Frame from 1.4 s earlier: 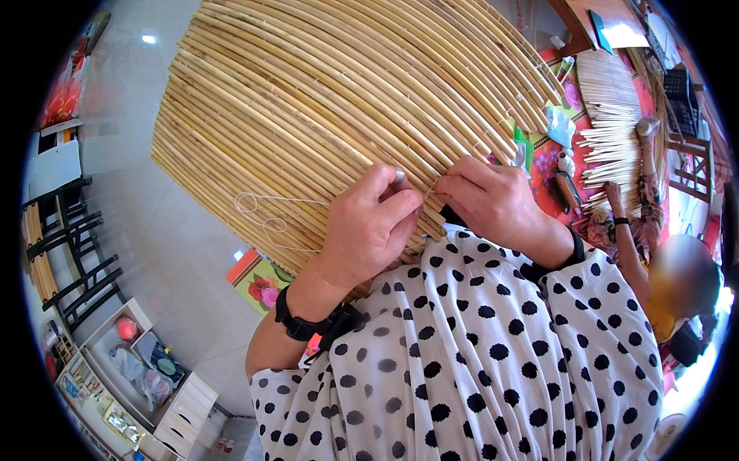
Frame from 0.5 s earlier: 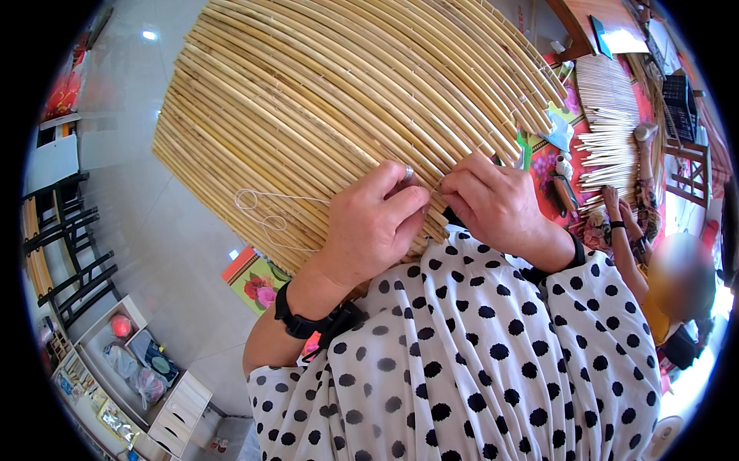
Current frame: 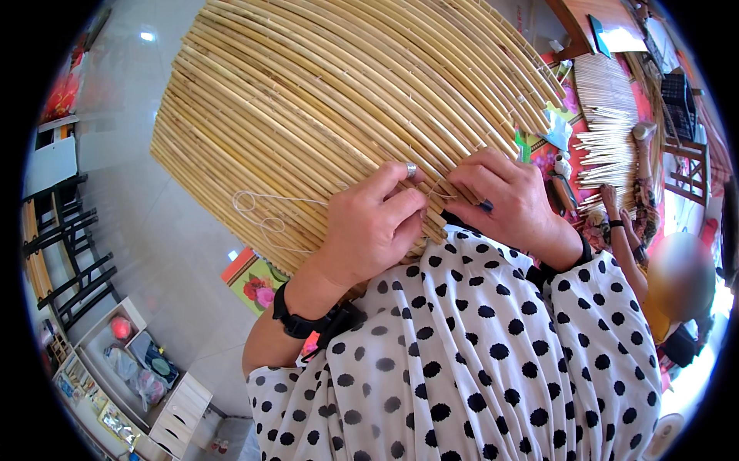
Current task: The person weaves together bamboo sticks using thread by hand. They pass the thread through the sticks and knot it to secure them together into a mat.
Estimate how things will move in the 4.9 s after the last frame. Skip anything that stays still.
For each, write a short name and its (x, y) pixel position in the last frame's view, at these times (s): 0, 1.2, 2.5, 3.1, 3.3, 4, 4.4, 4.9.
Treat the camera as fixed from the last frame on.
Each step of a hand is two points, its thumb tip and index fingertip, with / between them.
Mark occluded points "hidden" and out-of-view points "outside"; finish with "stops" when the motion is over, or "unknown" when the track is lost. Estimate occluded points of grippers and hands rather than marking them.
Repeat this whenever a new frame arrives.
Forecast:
left hand: (413, 212)/(421, 205) (426, 202)/(435, 185) (425, 197)/(426, 187) (432, 198)/(428, 191) (427, 200)/(424, 192) (425, 201)/(420, 192) (424, 202)/(435, 183) (419, 209)/(432, 194)
right hand: (449, 200)/(452, 185) (453, 201)/(454, 192) (454, 203)/(453, 196) (442, 196)/(444, 188) (440, 199)/(441, 185) (433, 199)/(431, 188) stops

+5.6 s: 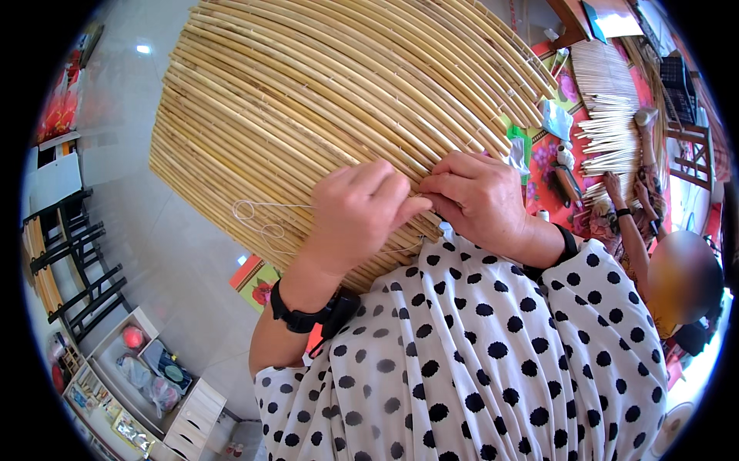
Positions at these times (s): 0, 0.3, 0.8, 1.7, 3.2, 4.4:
left hand: (418, 206)/(395, 195) (412, 206)/(411, 189) (423, 194)/(404, 200) (400, 216)/(397, 215) (427, 226)/(423, 215) (425, 202)/(422, 193)
right hand: (426, 199)/(425, 189) (426, 196)/(425, 189) (426, 201)/(428, 189) (428, 194)/(427, 185) (439, 189)/(436, 185) (442, 203)/(440, 196)

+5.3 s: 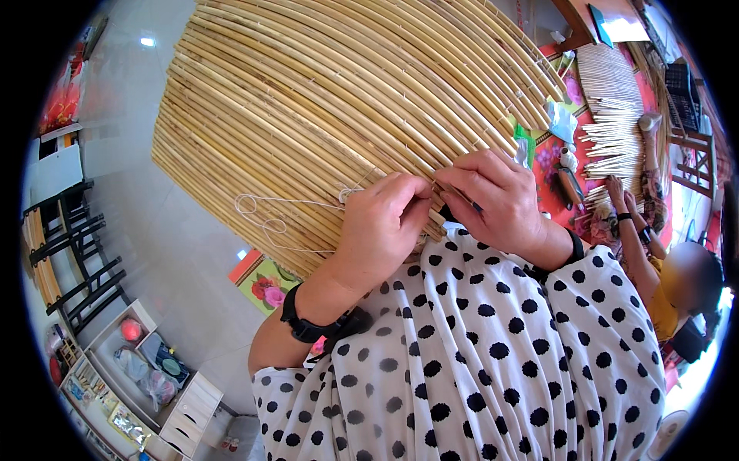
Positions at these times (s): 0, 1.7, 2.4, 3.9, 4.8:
left hand: (427, 204)/(426, 193) (416, 201)/(424, 191) (416, 199)/(415, 189) (425, 202)/(417, 198) (406, 211)/(401, 212)

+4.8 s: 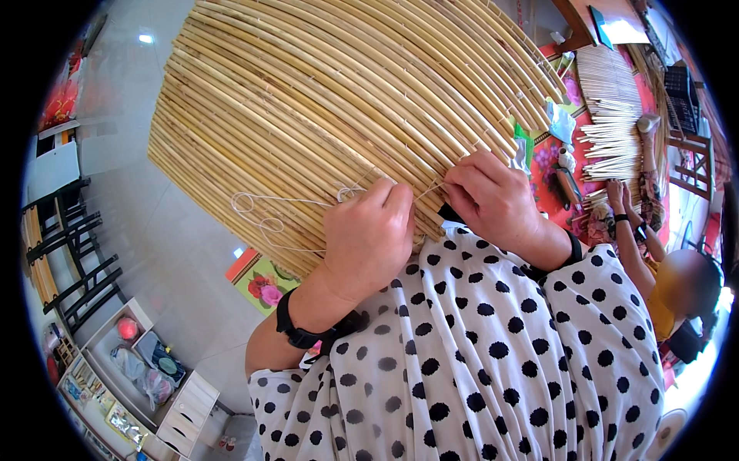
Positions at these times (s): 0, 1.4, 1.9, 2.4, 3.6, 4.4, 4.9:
left hand: (406, 210)/(401, 210) (414, 226)/(415, 213) (402, 188)/(405, 180) (415, 204)/(428, 193) (423, 197)/(422, 193) stops
right hand: (451, 186)/(448, 181) (437, 178)/(440, 176) (439, 188)/(442, 182) (443, 189)/(444, 184) (443, 205)/(447, 200) (435, 198)/(435, 190) (448, 193)/(436, 172)

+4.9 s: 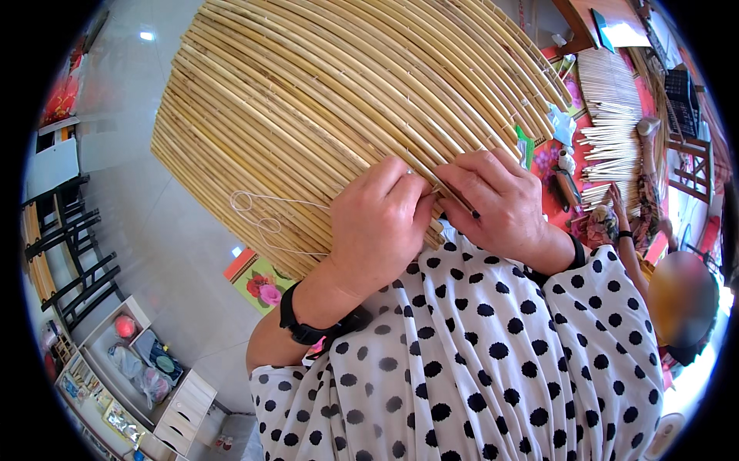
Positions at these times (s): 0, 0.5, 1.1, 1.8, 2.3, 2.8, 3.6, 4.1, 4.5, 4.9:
right hand: (450, 193)/(439, 172) (440, 193)/(439, 185) (439, 193)/(439, 184) (438, 195)/(439, 187) (440, 196)/(441, 188) (439, 198)/(436, 181) (436, 197)/(437, 188) (434, 191)/(441, 189) (435, 191)/(444, 189) (436, 196)/(439, 189)

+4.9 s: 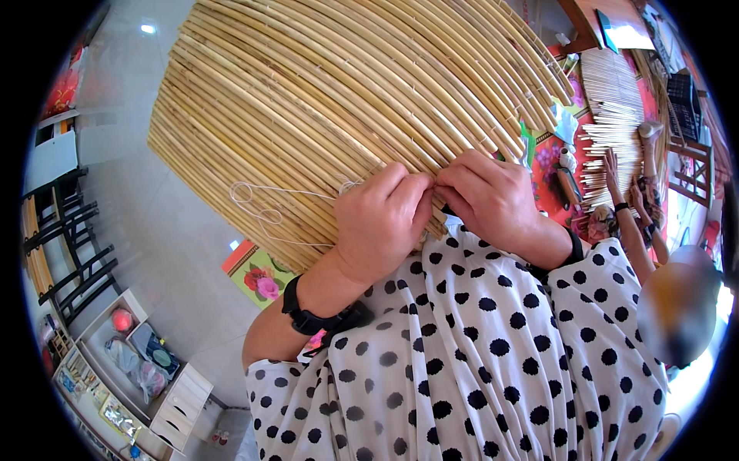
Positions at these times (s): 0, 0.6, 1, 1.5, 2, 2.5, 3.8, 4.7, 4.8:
left hand: (424, 193)/(424, 187) (427, 189)/(419, 187) (426, 188)/(420, 183) (424, 199)/(423, 192) (427, 195)/(419, 193) (425, 197)/(419, 192) (413, 200)/(408, 199) (426, 202)/(424, 186) (431, 201)/(427, 182)

